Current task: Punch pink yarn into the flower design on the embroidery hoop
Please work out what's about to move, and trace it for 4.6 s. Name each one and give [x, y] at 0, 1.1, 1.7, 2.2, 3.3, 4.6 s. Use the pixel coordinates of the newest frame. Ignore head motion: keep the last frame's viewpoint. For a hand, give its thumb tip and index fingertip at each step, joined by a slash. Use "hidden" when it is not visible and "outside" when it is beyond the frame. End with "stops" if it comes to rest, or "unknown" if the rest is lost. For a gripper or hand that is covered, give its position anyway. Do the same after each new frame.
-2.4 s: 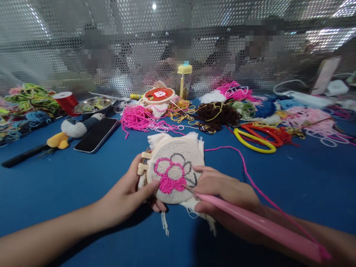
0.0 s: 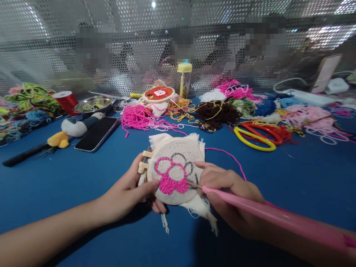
pink punch needle: [267, 213] [266, 212] [249, 223] [221, 219] [266, 211] [263, 213]
pink yarn strand: [239, 165] [238, 165] [239, 168] [244, 181] [223, 160] [216, 162]
left hand: [161, 179]/[158, 158] [162, 179]/[158, 158] [161, 181]/[158, 159] [162, 185]/[158, 159] [161, 182]/[158, 160] [154, 177]/[157, 158]
right hand: [208, 195]/[204, 192] [208, 193]/[205, 189] [201, 194]/[199, 196] [191, 189]/[187, 190] [208, 191]/[205, 189] [217, 202]/[208, 196]

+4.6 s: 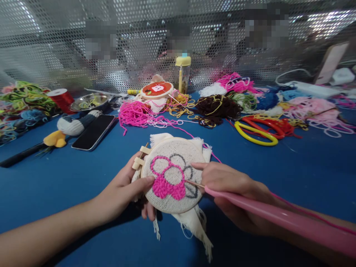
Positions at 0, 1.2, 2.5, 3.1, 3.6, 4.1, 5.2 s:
embroidery hoop with flower design fabric: [173, 176] [176, 179] [179, 181] [174, 144] [172, 120] stops
pink punch needle: [270, 213] [231, 222] [229, 222] [204, 170] [193, 137] [212, 129] [205, 131]
pink yarn strand: [217, 159] [243, 178] [253, 189] [243, 174] [221, 140] hidden hidden
left hand: [153, 175]/[156, 155] [157, 184]/[157, 158] [165, 205]/[172, 175] [160, 147]/[162, 137] [168, 130]/[159, 105] stops
right hand: [218, 200]/[209, 195] [192, 197]/[194, 198] [192, 191]/[191, 193] [185, 159]/[180, 155] [181, 128]/[178, 128] [188, 128]/[188, 125] [184, 128]/[185, 129]

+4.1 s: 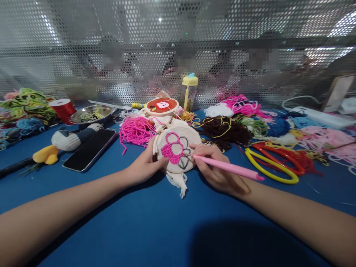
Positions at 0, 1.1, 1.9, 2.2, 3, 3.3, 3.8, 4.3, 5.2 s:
embroidery hoop with flower design fabric: [177, 149] [177, 149] [177, 149] [178, 149] [181, 150] [180, 151] [178, 150] [180, 151] [176, 160]
pink punch needle: [225, 166] [216, 167] [225, 167] [229, 165] [213, 178] [213, 178] [231, 165] [219, 175] [224, 154]
left hand: [170, 157]/[165, 132] [171, 158]/[165, 130] [172, 157]/[166, 130] [171, 157]/[166, 130] [170, 167]/[170, 138] [171, 163]/[167, 133] [171, 159]/[165, 132] [171, 164]/[168, 134] [165, 152]/[170, 140]
right hand: [195, 160]/[195, 157] [191, 160]/[191, 159] [195, 156]/[196, 159] [197, 155]/[200, 158] [190, 161]/[195, 164] [189, 162]/[191, 163] [197, 154]/[199, 157] [189, 162]/[199, 165] [195, 158]/[199, 163]

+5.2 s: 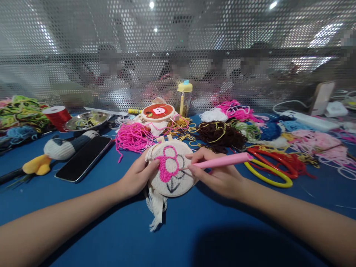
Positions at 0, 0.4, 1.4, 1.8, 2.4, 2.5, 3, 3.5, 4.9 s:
pink punch needle: [218, 162] [224, 159] [206, 175] [223, 159] [220, 160] [219, 161] [214, 169] [208, 171] [219, 154]
pink yarn strand: hidden hidden [230, 171] hidden hidden hidden hidden [233, 164] hidden
left hand: [161, 159]/[166, 147] [161, 159]/[165, 146] [162, 163]/[166, 145] [162, 163]/[166, 147] [162, 163]/[165, 147] [162, 163]/[165, 148] [163, 163]/[165, 147] [163, 161]/[166, 145] [168, 169]/[166, 147]
right hand: [190, 165]/[194, 170] [194, 163]/[198, 168] [183, 176]/[188, 176] [193, 162]/[200, 168] [193, 164]/[200, 171] [192, 165]/[199, 172] [187, 172]/[195, 177] [184, 178]/[195, 178] [196, 159]/[199, 167]

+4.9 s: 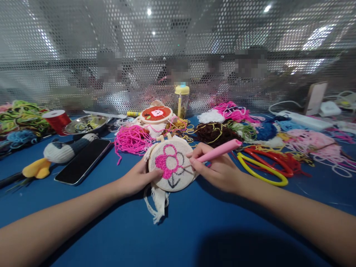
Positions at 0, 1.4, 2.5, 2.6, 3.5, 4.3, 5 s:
embroidery hoop with flower design fabric: [171, 165] [172, 165] [166, 162] [167, 165] [167, 159] [166, 158] [167, 161]
pink punch needle: [215, 154] [200, 182] [192, 158] [197, 161] [211, 193] stops
pink yarn strand: hidden [219, 168] [222, 139] [225, 136] [265, 157] [245, 170] [247, 165]
left hand: [165, 169]/[163, 148] [163, 170]/[163, 149] [153, 162]/[163, 156] [153, 165]/[162, 153] [153, 162]/[162, 153] [156, 160]/[161, 150] [169, 183]/[173, 168]
right hand: [191, 159]/[195, 167] [182, 175]/[185, 174] [208, 140]/[211, 152] [211, 133]/[207, 138] [222, 120]/[224, 101] [239, 190]/[210, 182] [256, 186]/[254, 201]

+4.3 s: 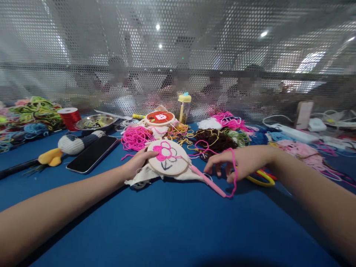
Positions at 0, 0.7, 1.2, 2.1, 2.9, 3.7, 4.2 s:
pink punch needle: [207, 181] [207, 181] [203, 161] [185, 133] [183, 136] [177, 136] [181, 135]
pink yarn strand: [235, 165] [235, 155] [232, 132] [241, 107] [211, 177] stops
left hand: [160, 155]/[164, 147] [171, 174]/[175, 163] [200, 163]/[196, 167] [188, 144]/[184, 140] [188, 146]/[179, 141] [182, 147]/[177, 143] [176, 151]/[176, 148]
right hand: [230, 181]/[207, 175] [239, 168]/[239, 183] [259, 102]/[246, 114] [264, 98]/[244, 103] [194, 185]/[187, 186] [175, 120]/[180, 130] [184, 110]/[181, 121]

